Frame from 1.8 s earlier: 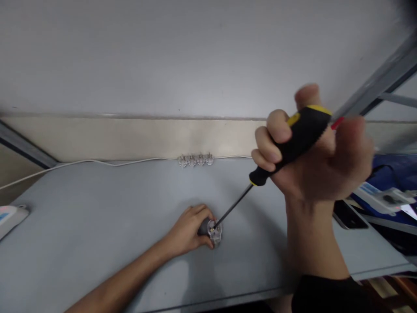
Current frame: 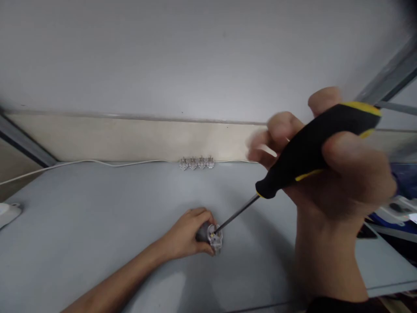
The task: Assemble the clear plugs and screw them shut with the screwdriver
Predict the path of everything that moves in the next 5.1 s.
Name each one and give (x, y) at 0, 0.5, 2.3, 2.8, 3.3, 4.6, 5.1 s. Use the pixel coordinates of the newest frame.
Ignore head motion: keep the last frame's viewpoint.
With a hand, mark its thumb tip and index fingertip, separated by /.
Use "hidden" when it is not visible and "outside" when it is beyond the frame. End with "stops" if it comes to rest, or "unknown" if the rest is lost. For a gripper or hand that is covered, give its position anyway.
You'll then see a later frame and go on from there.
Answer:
black and yellow screwdriver: (287, 170) (286, 165) (266, 162) hidden hidden (221, 232) (221, 232)
clear plug: (215, 237) (215, 236) (215, 236) (214, 241) (179, 209) (175, 164) (175, 164)
left hand: (218, 258)/(215, 230) (217, 256)/(214, 229) (219, 256)/(214, 231) (217, 258)/(215, 231) (178, 219)/(185, 201) (178, 237)/(186, 224) (178, 239)/(186, 226)
right hand: (325, 132)/(322, 113) (358, 111)/(326, 93) (315, 118)/(306, 93) unknown

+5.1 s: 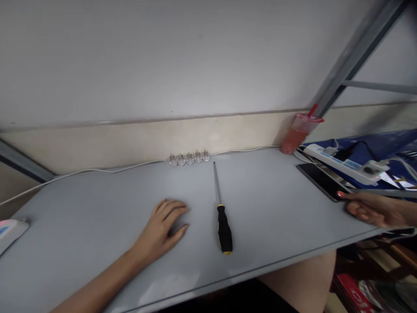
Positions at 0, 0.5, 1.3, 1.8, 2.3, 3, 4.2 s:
clear plug: (173, 160) (173, 160) (169, 163) (173, 165) (183, 187) (187, 187) (185, 185)
clear plug: (182, 160) (182, 160) (180, 160) (183, 163) (195, 183) stops
clear plug: (190, 158) (190, 158) (188, 159) (192, 163) (205, 183) stops
clear plug: (198, 157) (198, 157) (197, 156) (201, 173) (199, 183) (195, 200) (194, 198)
clear plug: (206, 156) (206, 156) (205, 155) hidden hidden (207, 198) (207, 198)
left hand: (184, 224)/(190, 212) (182, 223)/(188, 212) (197, 176)/(190, 160) (195, 170)/(192, 164) (204, 186)/(205, 182) (177, 181)/(176, 171) (193, 222)/(200, 206)

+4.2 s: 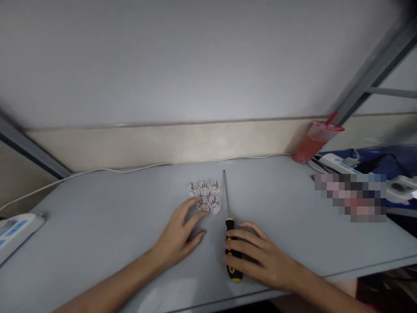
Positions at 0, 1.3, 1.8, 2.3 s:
clear plug: (203, 204) (219, 235) stops
left hand: (201, 230)/(209, 214) (219, 253)/(214, 229) stops

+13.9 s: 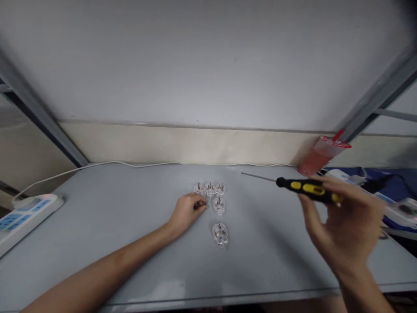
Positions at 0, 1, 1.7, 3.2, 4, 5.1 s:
black and yellow screwdriver: (293, 185) (253, 201) stops
clear plug: (220, 235) (219, 232) (221, 226) (225, 251) (225, 249) (226, 253)
white plug insert: hidden (214, 239) (207, 224) stops
brass plug pin: hidden hidden hidden hidden (236, 211) (230, 218)
brass plug pin: hidden hidden hidden hidden (229, 246) (231, 228)
left hand: (205, 207)/(208, 206) (214, 245)/(222, 219) (203, 238)/(206, 209) (224, 265)/(228, 233) (224, 260)/(226, 230) (229, 259)/(223, 235)
right hand: (295, 199)/(318, 187) (214, 234)/(218, 226) (220, 217)/(216, 214) (231, 218)/(225, 219) (239, 216)/(236, 216) (238, 228)/(235, 229)

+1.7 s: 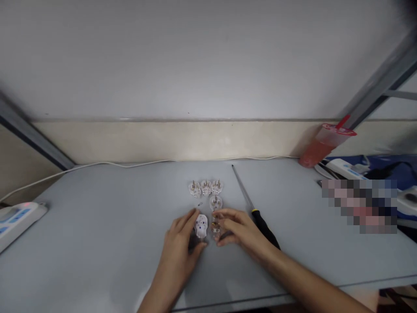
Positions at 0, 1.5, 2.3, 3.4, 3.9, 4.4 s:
clear plug: (217, 228) (221, 256) stops
brass plug pin: hidden hidden (231, 212) (225, 220) (225, 221) (222, 218)
brass plug pin: hidden hidden (225, 251) (227, 230) (223, 234) (223, 234)
left hand: (198, 242)/(200, 211) (220, 273)/(224, 238) (221, 266)/(221, 235) (226, 264)/(218, 239) (222, 269)/(214, 234) (219, 267)/(217, 241)
right hand: (214, 220)/(211, 216) (227, 219)/(221, 220) (235, 218)/(232, 218) (235, 231)/(231, 231) (231, 219)/(225, 219) (227, 214)/(226, 219)

